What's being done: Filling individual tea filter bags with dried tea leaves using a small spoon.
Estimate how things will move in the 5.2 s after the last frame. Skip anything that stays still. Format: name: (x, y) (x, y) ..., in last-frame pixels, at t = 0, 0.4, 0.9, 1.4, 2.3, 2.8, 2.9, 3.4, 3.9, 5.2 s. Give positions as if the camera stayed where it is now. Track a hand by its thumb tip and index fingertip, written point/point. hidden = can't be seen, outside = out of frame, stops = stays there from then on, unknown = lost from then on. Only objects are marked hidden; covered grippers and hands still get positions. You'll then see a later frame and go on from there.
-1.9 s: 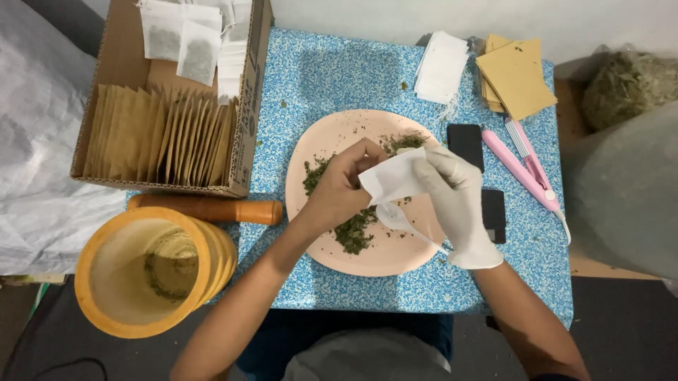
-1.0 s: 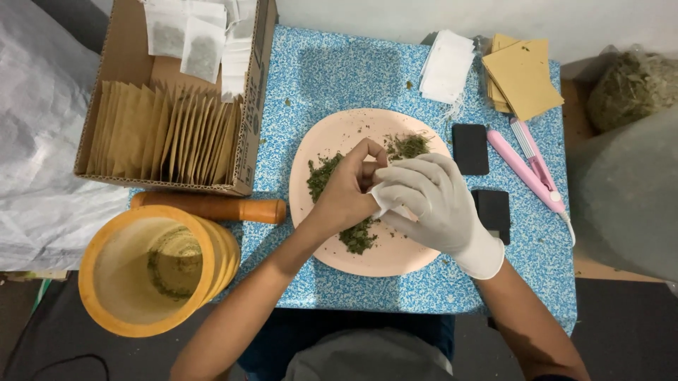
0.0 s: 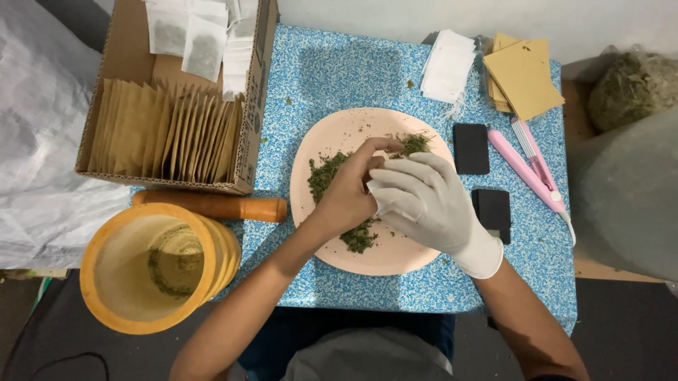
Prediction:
white tea filter bag: (381, 190) (382, 196) (399, 185) (421, 183) (408, 181) (405, 181) (401, 178) (362, 215) (357, 223) (380, 176)
white plastic spoon: (417, 231) (417, 231) (417, 231) (417, 231) (417, 231) (417, 231) (417, 231) (414, 229) (413, 241) (397, 211)
left hand: (400, 189)/(405, 147) (398, 191)/(403, 132) (386, 184)/(388, 124) (420, 208)/(422, 147) (406, 195)/(412, 157) (412, 192)/(415, 156) (407, 192)/(408, 154) (373, 225)/(369, 188) (369, 235)/(363, 197) (390, 192)/(394, 152)
right hand: (366, 202)/(369, 187) (365, 210)/(368, 171) (380, 194)/(386, 162) (394, 199)/(408, 154) (398, 214)/(406, 150) (402, 222)/(407, 147) (400, 208)/(416, 133) (422, 252)/(420, 227) (433, 238)/(430, 235) (413, 208)/(405, 208)

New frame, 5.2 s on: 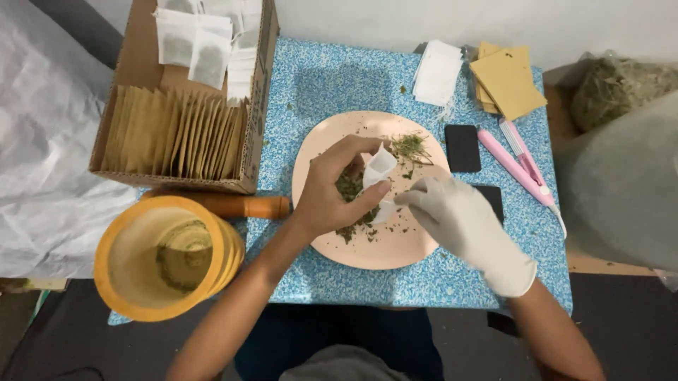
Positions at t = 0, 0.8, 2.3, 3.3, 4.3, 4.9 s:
white tea filter bag: (378, 167) (371, 183) (374, 193) (367, 206) (370, 187) (390, 186)
white plastic spoon: (394, 205) (422, 167) (402, 175) hidden (413, 160) (413, 164)
left hand: (388, 182)/(390, 145) (387, 197)/(381, 151) (384, 210)/(373, 151) (393, 215)/(385, 176) (388, 202)/(384, 156) (394, 222)/(392, 163)
right hand: (410, 203)/(403, 204) (437, 174)/(431, 169) (457, 146)/(453, 187) (420, 178)/(420, 201) (422, 165)/(427, 162) (409, 180)/(414, 179)

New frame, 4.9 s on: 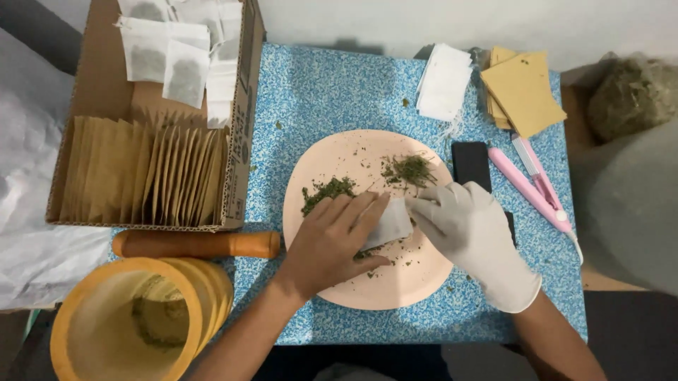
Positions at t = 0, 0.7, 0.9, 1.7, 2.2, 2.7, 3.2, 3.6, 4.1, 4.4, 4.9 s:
white tea filter bag: (390, 222) (399, 223) (400, 224) (358, 218) (360, 219) (352, 219) (349, 221) (345, 217) (344, 216) (346, 215) (360, 220)
white plastic spoon: (415, 199) hidden hidden (412, 206) (397, 214) (393, 217) (413, 203) (419, 199) (395, 208) (391, 210) (382, 212)
left hand: (394, 261)/(391, 199) (402, 241)/(403, 198) (405, 242)/(404, 198) (378, 226)/(362, 192) (378, 227)/(364, 193) (385, 227)/(359, 183) (382, 227)/(361, 195) (378, 228)/(351, 189) (372, 224)/(350, 186) (378, 229)/(350, 182) (379, 240)/(363, 188)
right hand: (411, 211)/(416, 209) (406, 215)/(421, 218) (403, 211)/(419, 217) (422, 209)/(434, 211) (404, 215)/(410, 211) (397, 219)/(403, 213) (419, 204)/(417, 199) (439, 196)/(433, 193) (412, 198)/(407, 193) (403, 196)/(405, 197) (432, 195)/(434, 221)

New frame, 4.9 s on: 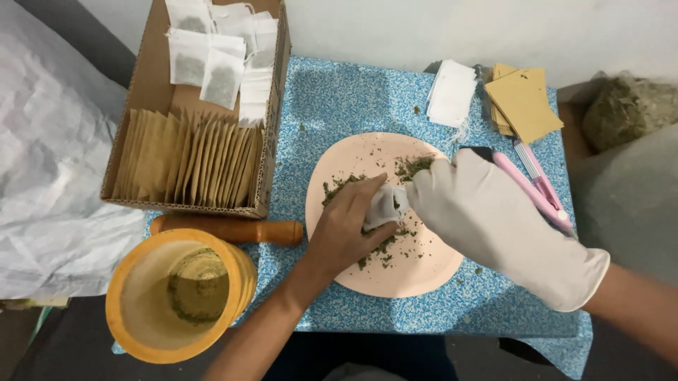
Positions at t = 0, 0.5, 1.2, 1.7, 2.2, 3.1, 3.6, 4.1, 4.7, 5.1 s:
white tea filter bag: (381, 207) (381, 207) (382, 193) (378, 218) (389, 225) (375, 213) (376, 216) (372, 213) (370, 215) (371, 219)
white plastic spoon: (403, 198) (407, 194) (419, 223) (415, 221) (422, 220) (423, 209) (439, 199) (431, 195) (404, 203) (396, 211)
left hand: (398, 227)/(385, 178) (395, 224)/(386, 181) (396, 205)/(378, 167) (393, 228)/(384, 192) (402, 239)/(396, 200) (390, 228)/(375, 181) (389, 232)/(367, 177) (386, 235)/(368, 188) (384, 233)/(364, 176) (387, 235)/(371, 179)
right hand: (449, 181)/(451, 205) (467, 172)/(468, 207) (425, 220)/(425, 219) (421, 220)/(431, 219) (432, 219)/(448, 222) (433, 208)/(433, 205) (449, 193)/(445, 189) (441, 188)/(435, 183) (456, 177)/(459, 215) (432, 187)/(441, 219)

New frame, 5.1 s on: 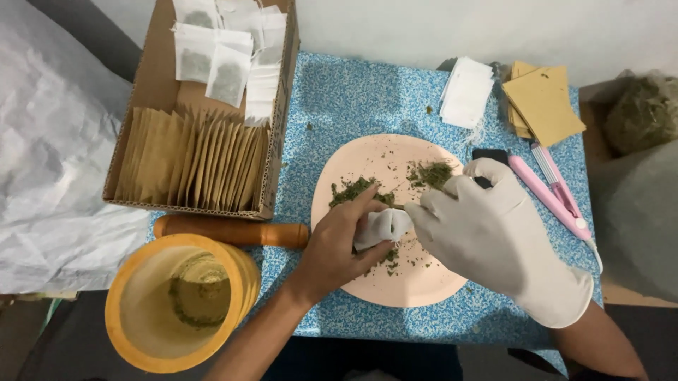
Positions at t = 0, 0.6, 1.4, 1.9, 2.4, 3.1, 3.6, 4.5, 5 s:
white plastic spoon: (404, 221) (414, 213) (419, 220) (440, 158) (410, 159) (410, 167) (430, 164) (425, 185) (427, 194)
left hand: (393, 245)/(378, 186) (389, 244)/(366, 183) (396, 250)/(370, 183) (385, 228)/(361, 179) (384, 229)/(365, 189) (387, 228)/(366, 191) (388, 231)/(359, 184) (391, 235)/(353, 180) (389, 233)/(359, 181)
right hand: (443, 198)/(451, 233) (430, 213)/(447, 190) (423, 214)/(419, 210) (460, 149)/(441, 166) (427, 154)/(405, 158) (427, 145)/(408, 160) (458, 127)/(430, 140) (446, 162)/(421, 171) (444, 179)/(425, 185)

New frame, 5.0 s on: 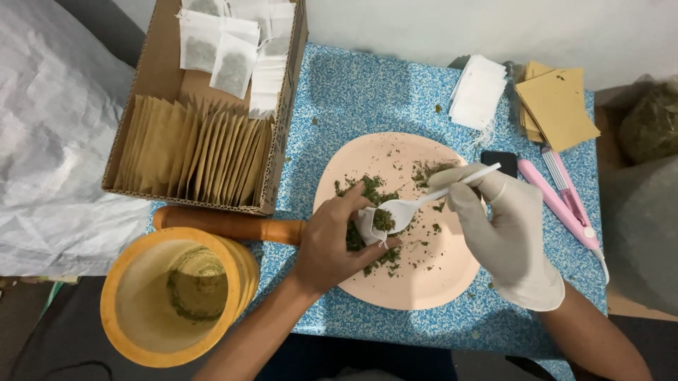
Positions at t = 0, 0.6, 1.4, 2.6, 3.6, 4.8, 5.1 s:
white plastic spoon: (432, 197) (421, 223) (421, 230) (443, 152) (432, 154) (411, 179) (419, 170)
right hand: (451, 182)/(430, 188) (429, 215)/(416, 205) (426, 224)/(417, 220) (462, 136)/(443, 145) (446, 139)/(420, 137) (425, 162)/(411, 176) (432, 147)/(411, 158)

